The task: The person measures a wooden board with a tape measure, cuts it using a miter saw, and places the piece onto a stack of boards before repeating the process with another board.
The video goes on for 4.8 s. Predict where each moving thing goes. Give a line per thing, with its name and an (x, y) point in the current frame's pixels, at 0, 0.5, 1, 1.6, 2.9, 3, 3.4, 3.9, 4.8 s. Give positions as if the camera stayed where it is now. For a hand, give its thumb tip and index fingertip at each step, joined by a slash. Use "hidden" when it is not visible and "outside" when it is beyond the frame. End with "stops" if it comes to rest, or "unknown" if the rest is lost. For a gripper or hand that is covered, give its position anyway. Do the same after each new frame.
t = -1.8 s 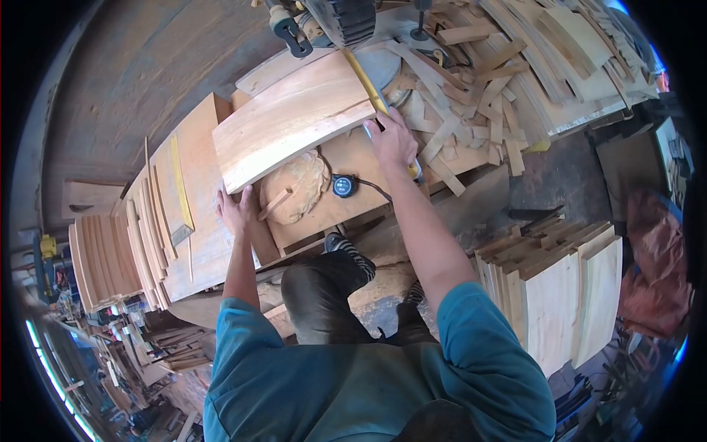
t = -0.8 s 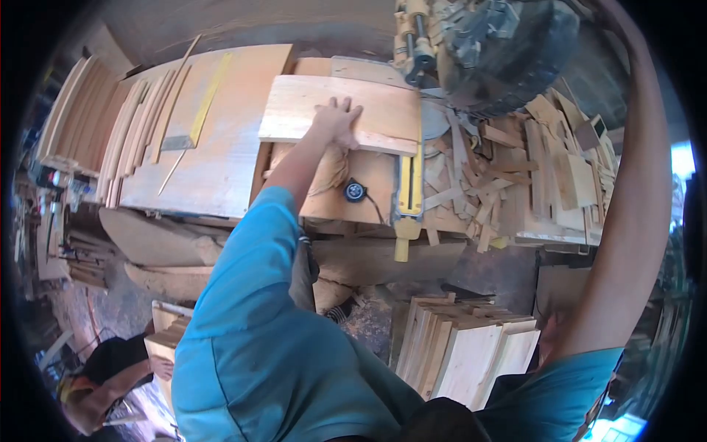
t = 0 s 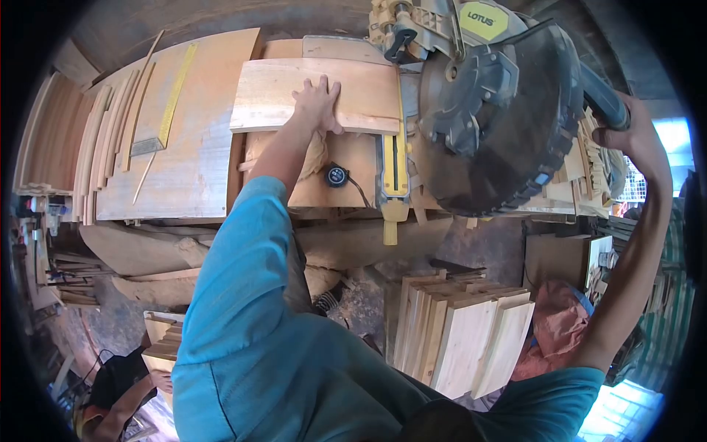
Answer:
pale wooden board: (317, 95) (318, 95) (327, 92) (346, 87) (319, 96) stops
miter saw head with blade guard: (497, 116) (500, 144) (470, 135) (440, 73) (496, 148) (500, 148) (478, 167) (464, 173) (450, 176)
right hand: (601, 136)/(601, 97) (606, 175)/(606, 125) (596, 169)/(586, 145) (561, 138)/(554, 137) (601, 182)/(597, 141) (609, 174)/(599, 133) (554, 212)/(560, 197) (514, 221)/(529, 218) (486, 235)/(496, 221)

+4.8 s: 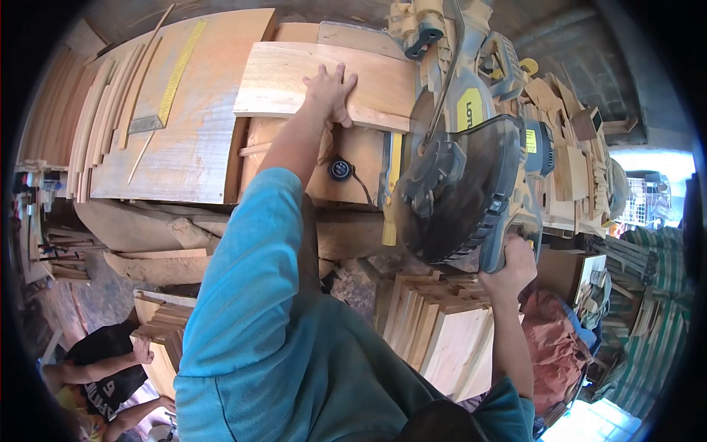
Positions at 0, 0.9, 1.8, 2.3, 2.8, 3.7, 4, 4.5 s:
pale wooden board: (328, 84) (328, 83) (325, 84) (325, 81) (325, 81) (328, 83) (288, 105) (112, 288)
miter saw head with blade guard: (458, 186) (456, 173) (454, 137) (456, 111) (454, 95) (489, 67) (498, 46) (485, 51)
left hand: (343, 124)/(355, 74) (343, 124)/(355, 74) (343, 123)/(354, 74) (343, 125)/(354, 74) (343, 125)/(355, 74) (304, 98)/(307, 101) (243, 139)/(249, 134) (124, 346)/(124, 337)
right hand: (489, 252)/(502, 241) (483, 243)/(497, 227) (490, 200)/(502, 187) (493, 171)/(503, 159) (493, 149)/(504, 138) (573, 85)/(583, 65) (599, 29)/(610, 28) (620, 110)/(626, 93)

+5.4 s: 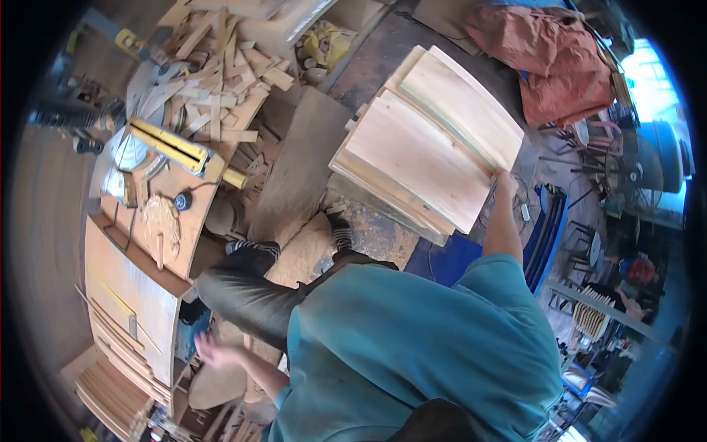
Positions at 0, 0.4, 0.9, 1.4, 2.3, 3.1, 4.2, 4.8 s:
pinkish wooden board: (420, 164) (414, 157) (428, 146) (349, 161) (161, 214) stops
blue and black tape measure: (183, 201) (183, 201) (183, 201) (183, 201) hidden (228, 249) (221, 127) (218, 127)
left hand: (205, 344)/(201, 340) (386, 92)/(379, 74) (371, 109)/(359, 96) (267, 208)/(262, 191) (150, 296)/(143, 296) (202, 261)/(205, 256) (154, 292)/(157, 291) (148, 292)/(152, 291)
right hand: (498, 165)/(499, 169) (481, 179)/(485, 185) (480, 200)/(477, 205) (430, 185)/(438, 178) (188, 205)/(185, 183) (210, 269)/(195, 254) (205, 145)/(196, 140) (203, 142)/(187, 141)

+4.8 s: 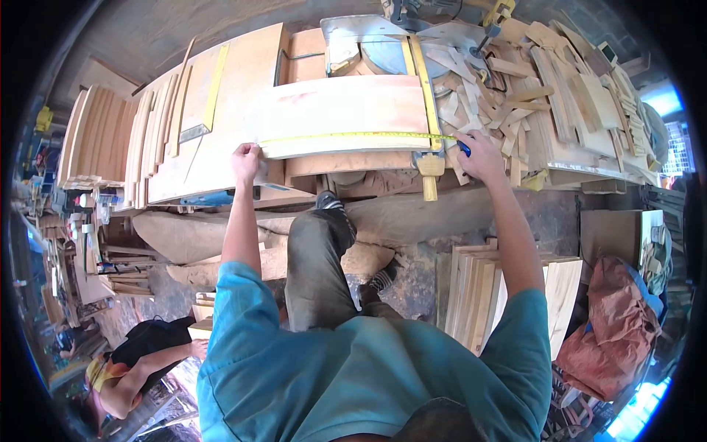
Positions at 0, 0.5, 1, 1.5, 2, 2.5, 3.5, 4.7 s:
pinkish wooden board: (345, 114) (345, 114) (345, 114) (345, 114) (345, 116) (345, 116) (348, 73) (349, 72)
blue and black tape measure: (464, 147) (458, 93) (456, 95) (433, 163) (403, 156) (375, 151) stops
left hand: (256, 143)/(257, 146) (263, 97)/(262, 99) (263, 97)/(261, 100) (280, 132)/(278, 128) (294, 157)/(258, 139) (295, 154)/(263, 135) (301, 105)/(271, 90) (300, 102)/(278, 88)
right hand: (463, 151)/(456, 132) (456, 94)/(449, 80) (455, 96)/(448, 80) (432, 166)/(424, 144) (366, 160)/(371, 148) (420, 150)/(434, 140) (419, 94)/(430, 92) (416, 94)/(430, 91)

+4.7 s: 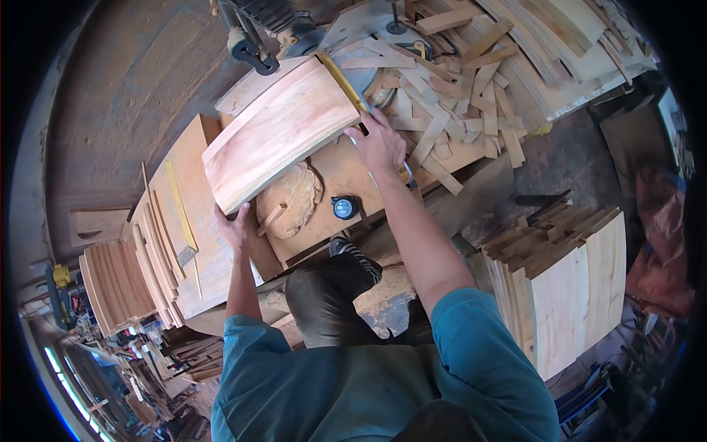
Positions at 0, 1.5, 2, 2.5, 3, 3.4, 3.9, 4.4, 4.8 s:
miter saw head with blade guard: (265, 13) (265, 13) outside outside (362, 49) (398, 49) (381, 99) (404, 121) (410, 127)
left hand: (246, 203)/(220, 198) (290, 173)/(265, 124) stops

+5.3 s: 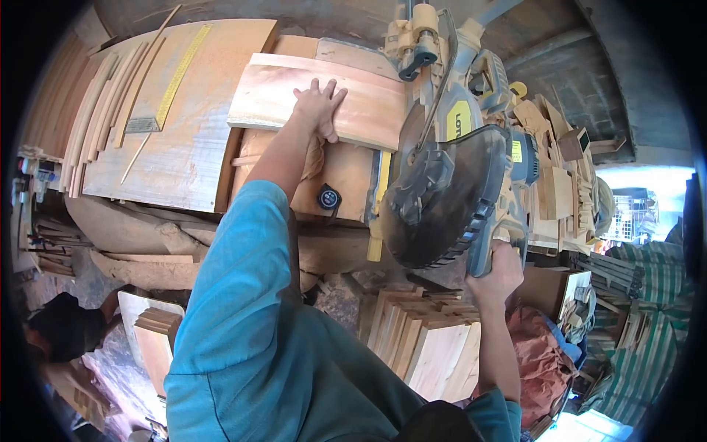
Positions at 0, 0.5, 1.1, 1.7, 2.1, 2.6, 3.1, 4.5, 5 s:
pinkish wooden board: (319, 99) (319, 99) (319, 99) (318, 98) (318, 99) (317, 99) (319, 99) (136, 262) (147, 375)
miter saw head with blade guard: (444, 193) (441, 186) (442, 164) (444, 147) (444, 131) (442, 108) (453, 103) (459, 37) (459, 37)
right hand: (471, 253)/(488, 245) (471, 250)/(481, 241) (474, 225)/(485, 213) (475, 206)/(487, 194) (476, 186)/(487, 176) (477, 158)/(488, 152) (500, 147)/(509, 135) (510, 205)/(514, 194) (362, 313)/(357, 310)

